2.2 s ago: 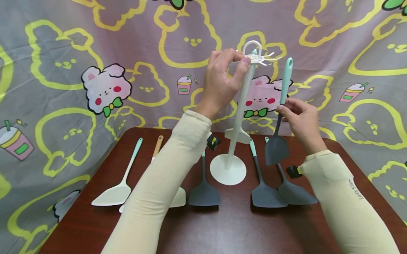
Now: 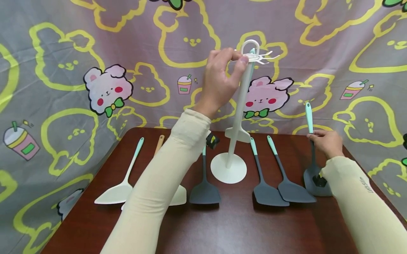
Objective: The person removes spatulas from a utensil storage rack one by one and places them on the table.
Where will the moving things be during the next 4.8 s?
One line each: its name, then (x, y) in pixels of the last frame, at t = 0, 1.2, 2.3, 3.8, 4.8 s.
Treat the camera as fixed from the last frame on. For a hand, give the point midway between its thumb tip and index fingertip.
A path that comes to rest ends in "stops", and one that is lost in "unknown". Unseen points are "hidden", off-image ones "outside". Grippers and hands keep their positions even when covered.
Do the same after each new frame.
dark gray spatula with mint handle: (313, 150) (303, 159) (301, 162) (312, 181) (312, 181)
left hand: (244, 61) (246, 60) (245, 60) (244, 51) (241, 59)
right hand: (311, 134) (301, 156) (300, 158) (284, 125) (260, 133)

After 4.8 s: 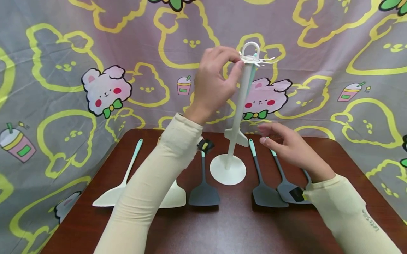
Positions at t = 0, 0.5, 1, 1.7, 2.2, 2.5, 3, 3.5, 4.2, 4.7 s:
cream spatula with mint handle: (242, 116) (258, 112) (251, 113) (257, 113) (256, 113) (260, 115) (257, 113) stops
left hand: (241, 61) (227, 57) (234, 48) (252, 60) (244, 59) (242, 59) stops
right hand: (260, 134) (259, 138) (260, 139) (260, 142) (264, 144) (263, 143) (262, 141) (264, 136) (273, 110) (270, 89)

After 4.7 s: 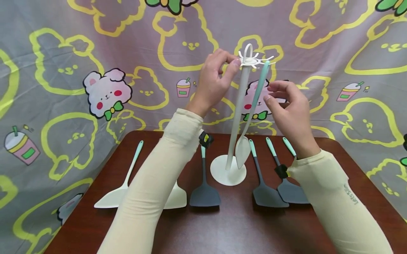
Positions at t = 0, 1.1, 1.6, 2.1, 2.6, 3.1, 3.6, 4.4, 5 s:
cream spatula with mint handle: (251, 114) (255, 114) (257, 116) (259, 116) (261, 115) (265, 114) (271, 115) (319, 115) (347, 123)
right hand: (267, 90) (253, 100) (255, 101) (256, 100) (260, 99) (263, 100) (271, 99) (322, 96) (350, 100)

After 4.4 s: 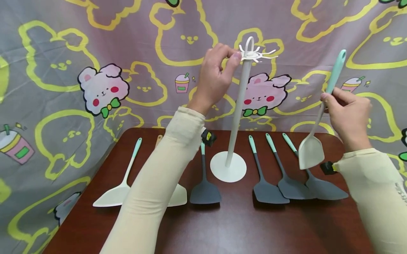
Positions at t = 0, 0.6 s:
cream spatula with mint handle: (322, 111) (349, 119)
right hand: (325, 91) (352, 96)

